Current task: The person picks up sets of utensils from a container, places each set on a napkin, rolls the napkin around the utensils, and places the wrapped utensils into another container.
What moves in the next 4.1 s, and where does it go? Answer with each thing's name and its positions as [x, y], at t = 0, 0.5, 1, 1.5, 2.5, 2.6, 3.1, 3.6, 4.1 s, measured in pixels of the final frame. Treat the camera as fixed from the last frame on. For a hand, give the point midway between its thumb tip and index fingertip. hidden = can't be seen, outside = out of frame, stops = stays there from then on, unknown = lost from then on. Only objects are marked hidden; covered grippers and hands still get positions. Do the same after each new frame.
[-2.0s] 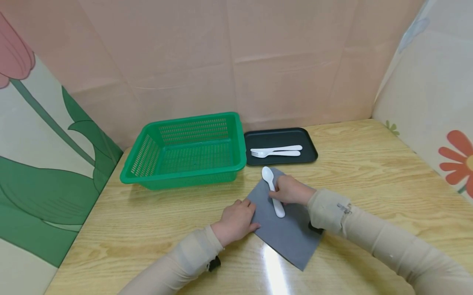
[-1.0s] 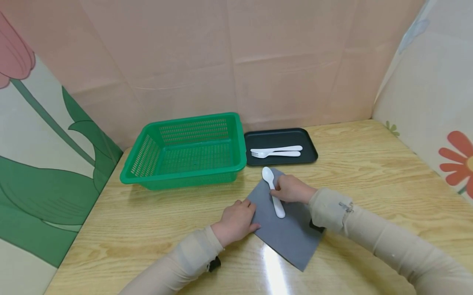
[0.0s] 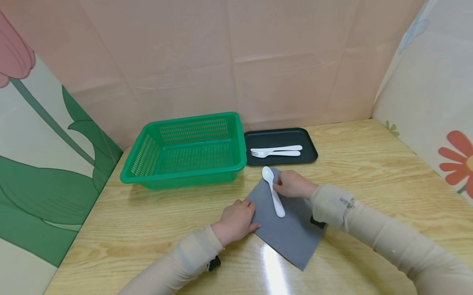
right hand: [286, 190] [288, 183] [288, 178] [292, 172] [298, 160] [298, 159] [297, 155] stops

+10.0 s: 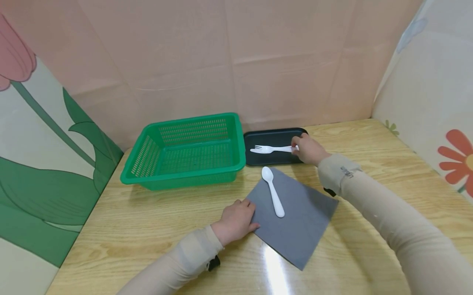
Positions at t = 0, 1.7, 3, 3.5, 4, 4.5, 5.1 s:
white plastic fork: [279, 149] [278, 151] [278, 155] [277, 158] [277, 159] stops
right hand: [302, 150] [303, 155] [303, 159] [302, 162] [303, 164] [303, 166] [303, 169]

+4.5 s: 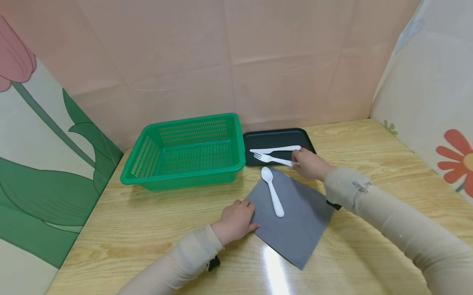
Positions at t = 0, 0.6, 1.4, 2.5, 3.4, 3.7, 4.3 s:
white plastic fork: [277, 160] [278, 162] [279, 164] [283, 170] [286, 177] stops
right hand: [303, 166] [302, 169] [303, 172] [305, 179] [305, 187] stops

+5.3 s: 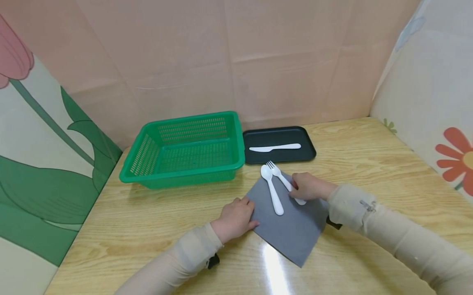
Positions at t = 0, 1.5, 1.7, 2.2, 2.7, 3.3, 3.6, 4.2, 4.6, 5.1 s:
right hand: [300, 191] [292, 192] [292, 193] [292, 194] [292, 193] [292, 193] [292, 190] [293, 184] [293, 181] [297, 176]

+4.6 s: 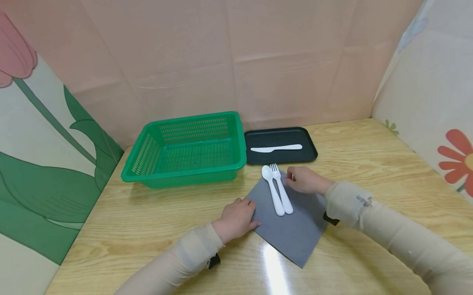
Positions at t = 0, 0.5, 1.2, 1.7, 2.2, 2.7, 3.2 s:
right hand: [295, 182] [298, 176] [302, 168] [304, 162] [305, 155] [306, 150] unknown

